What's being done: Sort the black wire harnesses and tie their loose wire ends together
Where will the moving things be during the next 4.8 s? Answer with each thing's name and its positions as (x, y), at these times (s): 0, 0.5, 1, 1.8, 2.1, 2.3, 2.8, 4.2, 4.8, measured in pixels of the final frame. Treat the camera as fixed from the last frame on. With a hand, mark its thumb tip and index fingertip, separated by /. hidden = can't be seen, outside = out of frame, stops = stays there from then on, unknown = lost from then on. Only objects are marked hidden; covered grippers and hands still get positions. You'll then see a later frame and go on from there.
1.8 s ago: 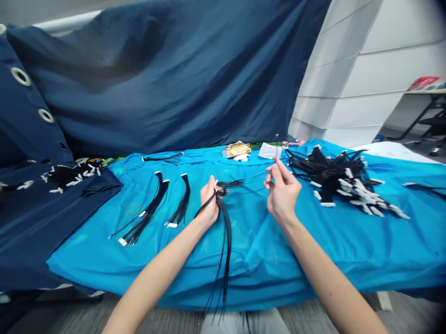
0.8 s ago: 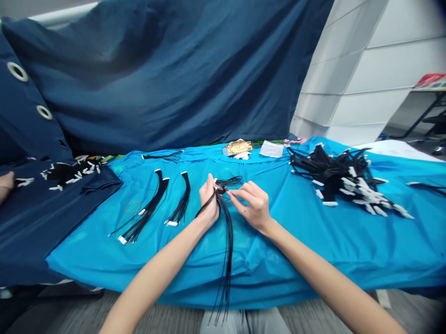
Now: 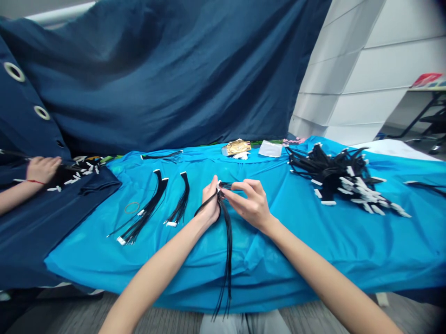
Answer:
right hand: (229, 196)/(223, 193) (226, 201)/(221, 202) (255, 172)/(253, 170) (231, 190)/(235, 199) (230, 192)/(235, 201) (231, 192)/(234, 200) (231, 192)/(235, 201) (230, 192)/(229, 196) (228, 193)/(226, 194)

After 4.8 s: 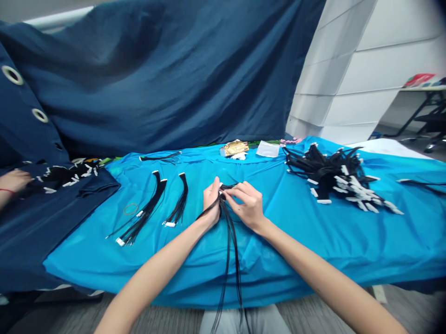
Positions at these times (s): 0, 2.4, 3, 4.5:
right hand: (226, 193)/(224, 195) (223, 198)/(219, 197) (255, 172)/(253, 164) (226, 195)/(224, 195)

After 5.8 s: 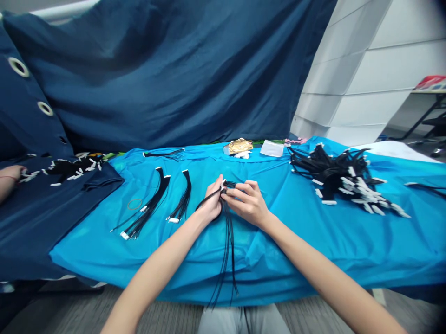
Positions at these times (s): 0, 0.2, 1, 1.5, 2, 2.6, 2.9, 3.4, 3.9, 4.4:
left hand: (224, 174)/(223, 184) (223, 174)/(225, 184) (214, 173)/(220, 183) (210, 172)/(218, 183) (208, 172)/(219, 183) (208, 172)/(219, 184) (208, 172)/(219, 183) (208, 172)/(218, 184) (211, 173)/(220, 186) (224, 175)/(227, 187)
right hand: (227, 199)/(222, 198) (230, 194)/(226, 193) (235, 188)/(238, 194) (235, 191)/(237, 198) (235, 189)/(239, 197) (235, 189)/(239, 198) (235, 188)/(239, 197) (235, 188)/(240, 197) (235, 186)/(238, 195) (231, 193)/(229, 193)

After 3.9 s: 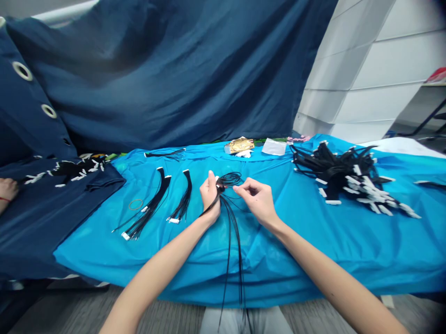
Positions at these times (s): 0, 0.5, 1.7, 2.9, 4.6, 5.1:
left hand: (210, 173)/(220, 186) (225, 175)/(227, 187) (225, 175)/(226, 187) (204, 170)/(207, 177) (222, 174)/(221, 184) (218, 172)/(222, 182)
right hand: (235, 187)/(238, 195) (231, 193)/(229, 193) (231, 192)/(230, 193) (230, 199)/(232, 193) (227, 199)/(222, 197) (264, 169)/(260, 162)

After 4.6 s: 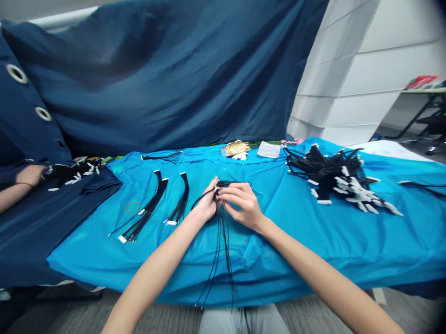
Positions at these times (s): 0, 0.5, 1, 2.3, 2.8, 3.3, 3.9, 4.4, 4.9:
left hand: (218, 177)/(218, 186) (214, 174)/(218, 184) (214, 174)/(218, 185) (212, 173)/(217, 186) (213, 173)/(218, 186) (218, 175)/(220, 189) (206, 172)/(210, 180) (208, 173)/(210, 178) (212, 176)/(214, 182)
right hand: (223, 201)/(219, 199) (258, 171)/(255, 164) (228, 194)/(226, 193) (226, 195)/(228, 198) (225, 196)/(227, 197) (226, 195)/(225, 194) (231, 193)/(227, 186) (237, 185)/(241, 183) (231, 191)/(228, 190)

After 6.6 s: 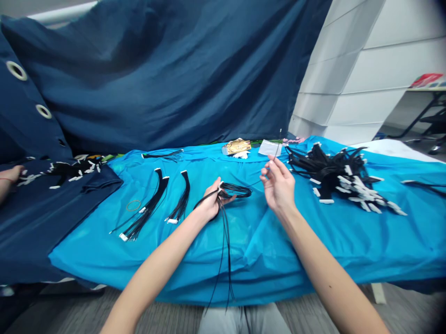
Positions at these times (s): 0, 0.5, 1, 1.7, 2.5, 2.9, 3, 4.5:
right hand: (269, 162)/(267, 158) (229, 192)/(228, 192) (227, 194)/(227, 196) (226, 191)/(228, 197) (228, 190)/(229, 200) (228, 190)/(229, 200) (227, 190)/(229, 200) (227, 197)/(220, 195)

